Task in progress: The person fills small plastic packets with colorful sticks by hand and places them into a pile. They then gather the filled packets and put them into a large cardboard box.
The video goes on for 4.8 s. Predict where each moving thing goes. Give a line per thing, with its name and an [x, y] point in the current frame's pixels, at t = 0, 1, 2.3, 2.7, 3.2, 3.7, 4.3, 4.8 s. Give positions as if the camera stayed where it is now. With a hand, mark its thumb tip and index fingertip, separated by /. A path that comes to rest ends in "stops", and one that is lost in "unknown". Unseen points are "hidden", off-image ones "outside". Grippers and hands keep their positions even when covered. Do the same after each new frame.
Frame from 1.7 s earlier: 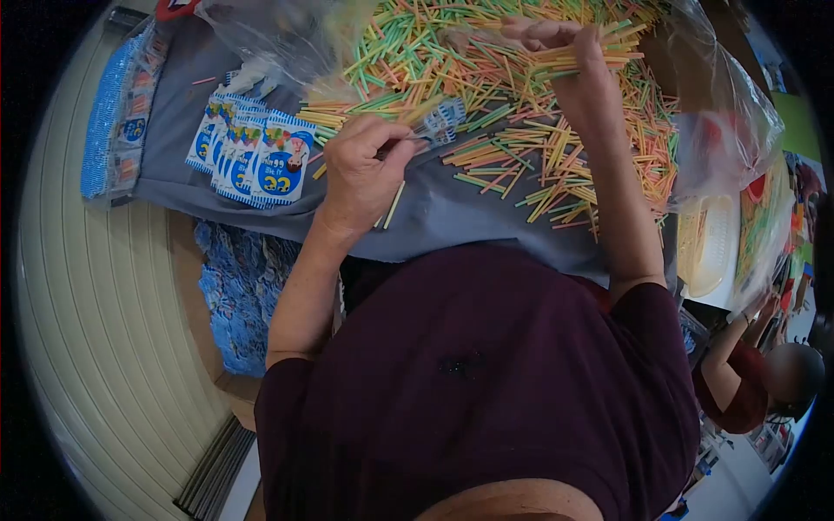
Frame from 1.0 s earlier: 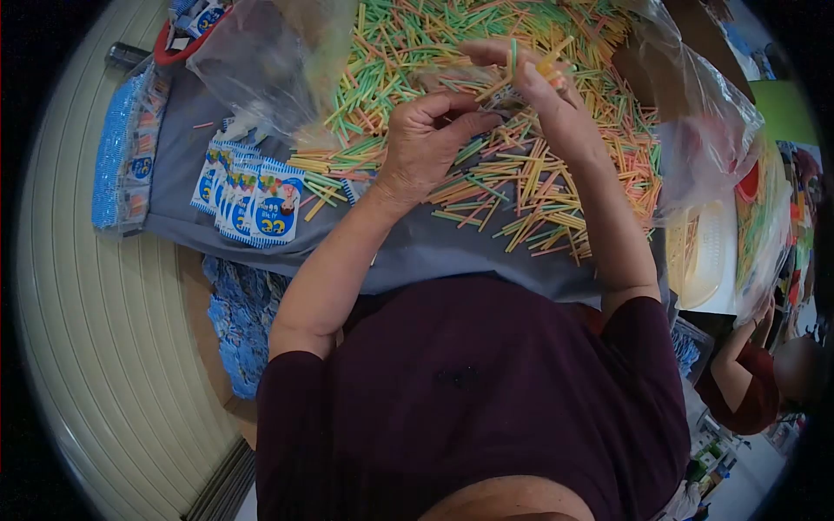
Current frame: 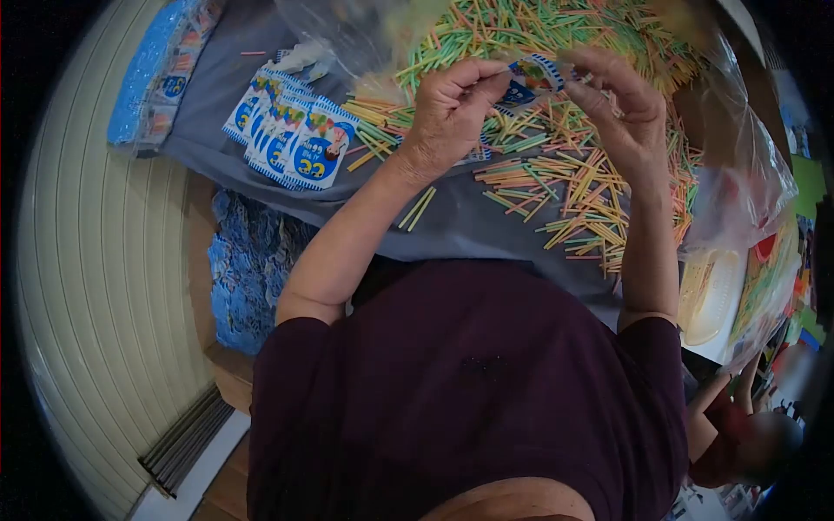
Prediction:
blue and white plastic packet: [526, 81] [470, 119] [423, 177] [427, 178] [318, 154] [325, 154] stops
left hand: [507, 83]/[512, 77] [446, 137]/[438, 103] [409, 184]/[409, 170] [409, 184]/[411, 174] [317, 161]/[313, 129] [407, 151]/[408, 143] [440, 171]/[438, 170] [436, 178]/[441, 172]
right hand: [575, 81]/[565, 60] [605, 73]/[608, 57] [455, 183]/[446, 171] [448, 184]/[436, 177] [572, 124]/[570, 97] [592, 155]/[578, 117] [572, 118]/[587, 92] [593, 129]/[595, 82]

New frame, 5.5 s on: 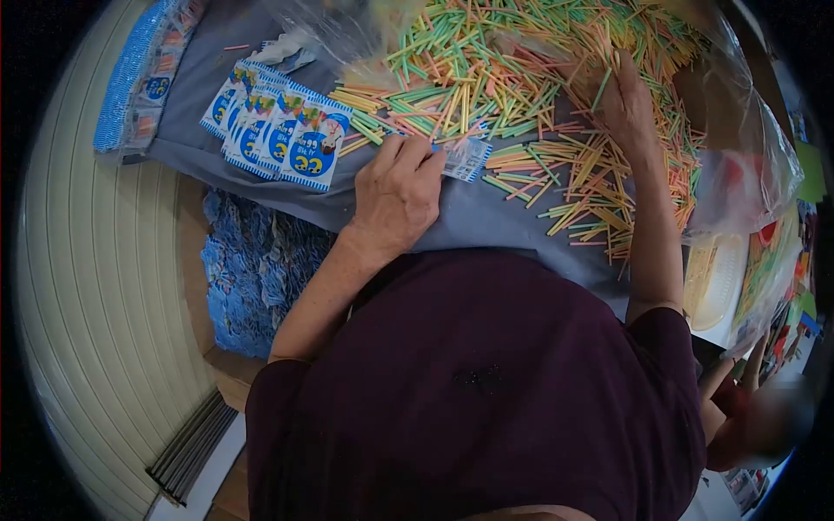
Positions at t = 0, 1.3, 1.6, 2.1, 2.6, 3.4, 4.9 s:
blue and white plastic packet: [456, 158] [456, 124] [535, 79] [577, 68] [538, 58] [296, 140] [296, 140]
blue and white plastic packet: hidden hidden hidden hidden hidden [429, 142] [429, 104]
bunch of colorful sticks: [603, 59] [635, 63] [653, 67] [632, 60] hidden hidden hidden
left hand: [432, 172]/[434, 170] [431, 142]/[427, 130] [518, 101]/[512, 90] [564, 71]/[566, 58] [509, 64]/[518, 50] [386, 154]/[382, 141] [410, 141]/[423, 124]
right hand: [595, 72]/[600, 54] [622, 37]/[574, 25] [645, 34]/[573, 11] [655, 34]/outside [634, 48]/[632, 13] [510, 133]/[504, 122] [558, 103]/[557, 99]

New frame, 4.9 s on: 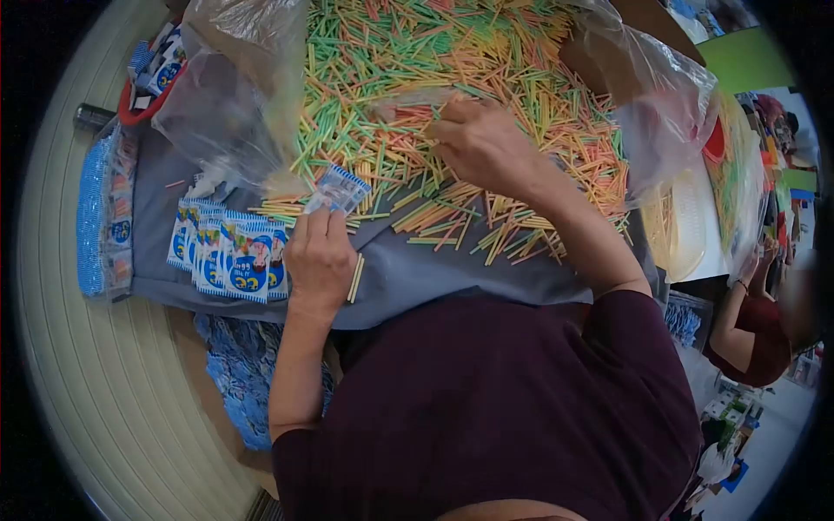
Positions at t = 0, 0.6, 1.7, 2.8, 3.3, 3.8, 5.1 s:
blue and white plastic packet: [335, 197] [338, 201] [341, 204] [343, 202] [336, 197] [424, 141] [262, 268]
bunch of colorful sticks: hidden hidden hidden [558, 59] [563, 77] [461, 111] hidden
left hand: [334, 232]/[338, 214] [344, 224]/[344, 219] [340, 226]/[339, 217] [335, 231]/[334, 225] [321, 218]/[314, 213] [414, 172]/[406, 163] [254, 251]/[246, 233]
right hand: [441, 148]/[441, 144] [581, 93]/[594, 84] [523, 110]/[530, 72] [525, 67]/[524, 52] [542, 55]/[517, 53] [438, 94]/[406, 126] [556, 114]/[545, 87]

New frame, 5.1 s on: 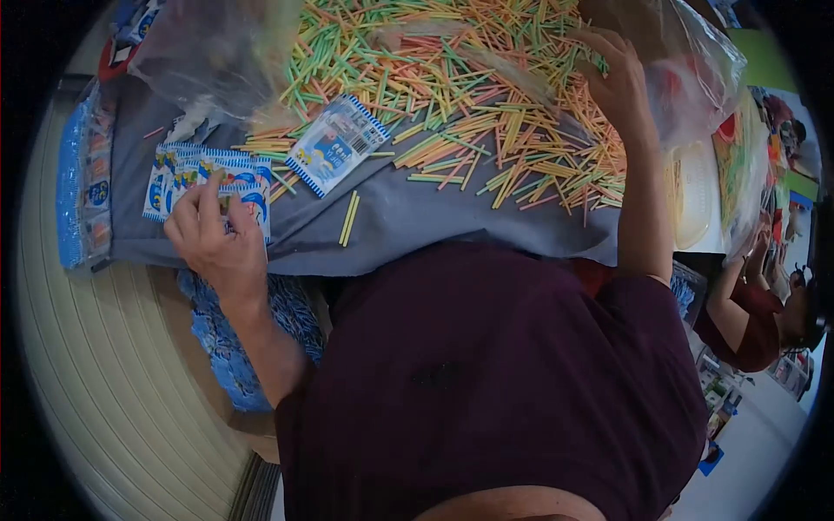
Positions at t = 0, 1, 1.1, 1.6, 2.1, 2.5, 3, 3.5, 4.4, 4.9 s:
blue and white plastic packet: [245, 212] [241, 229] [241, 229] [241, 229] [241, 229] [241, 229] [241, 229] [241, 229] [241, 229] hidden
blue and white plastic packet: [336, 143] [348, 132] [349, 130] [342, 132] [339, 131] [338, 123] [412, 97] [412, 76] [386, 129] [250, 214]
bunch of colorful sticks: hidden hidden [609, 58] [586, 10] [544, 19] [574, 19] [464, 45] [434, 36] hidden hidden
left hand: [235, 191]/[226, 171] [354, 162]/[354, 152] [357, 162]/[357, 152] [343, 162]/[342, 154] [330, 161]/[330, 156] [342, 143]/[337, 136] [402, 123]/[392, 115] [389, 80]/[394, 64] [371, 137]/[372, 116] [244, 219]/[234, 184]
right hand: [577, 60]/[568, 31] [603, 86]/[602, 67] [602, 71]/[603, 53] [538, 16]/[547, 9] [509, 10]/[504, 10] outside [445, 26]/[384, 68] [447, 8]/outside [426, 88]/[396, 61] [478, 56]/[457, 36]

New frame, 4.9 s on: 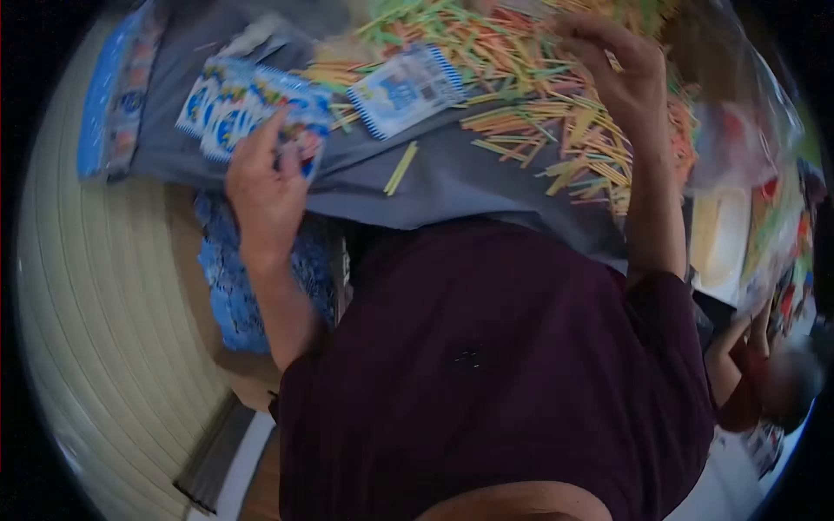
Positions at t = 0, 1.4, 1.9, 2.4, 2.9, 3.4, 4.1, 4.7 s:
blue and white plastic packet: [405, 91] [413, 74] [424, 79] [413, 80] [414, 84] [418, 77] [413, 81] [527, 52]
bunch of colorful sticks: hidden hidden hidden hidden hidden [691, 49] [655, 61] [620, 37]
left hand: [289, 145]/[288, 105] [413, 105]/[418, 94] [416, 103]/[419, 95] [407, 113]/[409, 99] [398, 110]/[402, 100] [406, 103]/[406, 94] [406, 106]/[407, 96] [511, 73]/[508, 67]
right hand: [574, 45]/[560, 19] [652, 89]/[655, 67] [638, 71]/[633, 56] [639, 62]/[638, 40] [634, 78]/[631, 57] [675, 45]/[672, 30] [632, 43]/[624, 34] [637, 2]/[566, 29]

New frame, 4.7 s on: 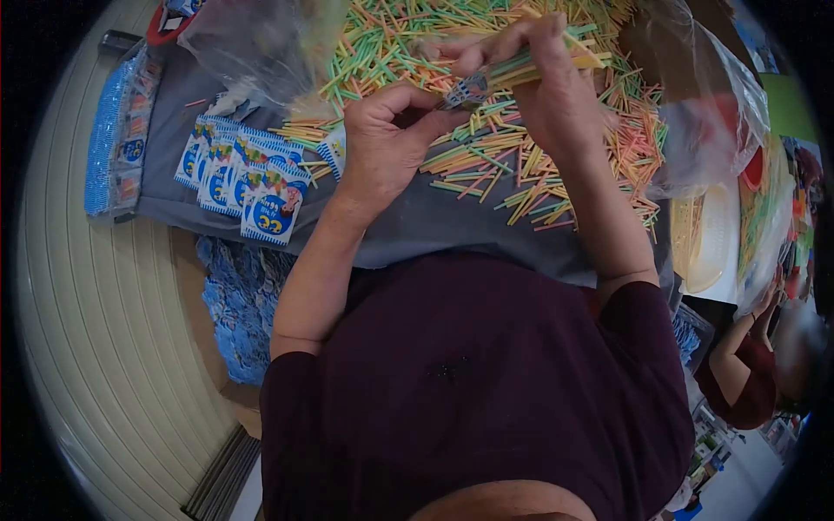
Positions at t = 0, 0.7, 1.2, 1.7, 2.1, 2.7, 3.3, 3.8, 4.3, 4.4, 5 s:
blue and white plastic packet: [463, 94] [485, 43] [426, 72] [391, 138] [279, 208] [269, 186] stops
blue and white plastic packet: [334, 151] [334, 151] [334, 151] [334, 151] [334, 151] [334, 151] [381, 121] [368, 124] [366, 123] [366, 122] [434, 101]
bunch of colorful sticks: [537, 63] [526, 26] hidden hidden hidden hidden hidden hidden hidden hidden hidden
bunch of colorful sticks: hidden hidden hidden hidden hidden hidden hidden [593, 31] [583, 47] [600, 36] [484, 64]
left hand: [451, 116]/[446, 111] [469, 51]/[475, 35] [454, 88]/[446, 59] [417, 129]/[408, 106] [278, 206]/[263, 187] [339, 173]/[341, 140] [369, 151]/[377, 138] [369, 162]/[375, 144] [366, 156]/[366, 148] [360, 150]/[360, 143] [435, 125]/[423, 120]
right hand: [546, 22]/[486, 67] outside [469, 60]/[452, 45] [433, 136]/[413, 125] [452, 108]/[438, 79] [635, 91]/[628, 71] [641, 100]/[625, 78] [561, 33]/[557, 23] [569, 36]/[570, 24] [592, 18]/[567, 17] [470, 31]/[405, 41]

